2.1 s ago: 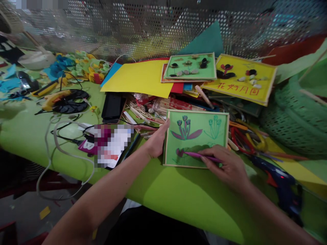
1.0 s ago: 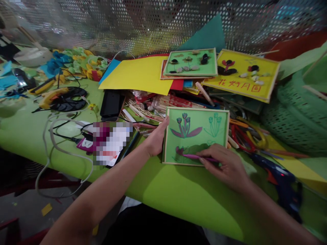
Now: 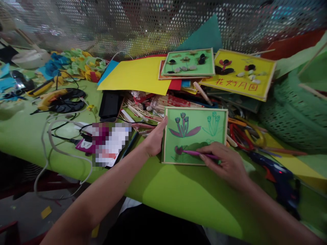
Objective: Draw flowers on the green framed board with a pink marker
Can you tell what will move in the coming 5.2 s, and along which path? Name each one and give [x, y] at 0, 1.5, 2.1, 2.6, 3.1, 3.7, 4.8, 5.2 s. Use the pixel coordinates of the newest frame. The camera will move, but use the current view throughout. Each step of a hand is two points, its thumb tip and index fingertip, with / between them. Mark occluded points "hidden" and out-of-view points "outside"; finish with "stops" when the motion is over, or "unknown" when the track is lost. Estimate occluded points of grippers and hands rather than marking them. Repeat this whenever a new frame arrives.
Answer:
pink marker: [201, 154] [201, 157] [201, 157] [209, 156] [110, 158] [114, 155] [208, 159] [205, 157]
right hand: [202, 154]/[198, 154] [202, 155]/[198, 156] [202, 155]/[198, 156] [205, 158]/[200, 153] [99, 164]/[109, 163] [104, 160]/[114, 159] [208, 160]/[202, 155] [205, 158]/[199, 155]

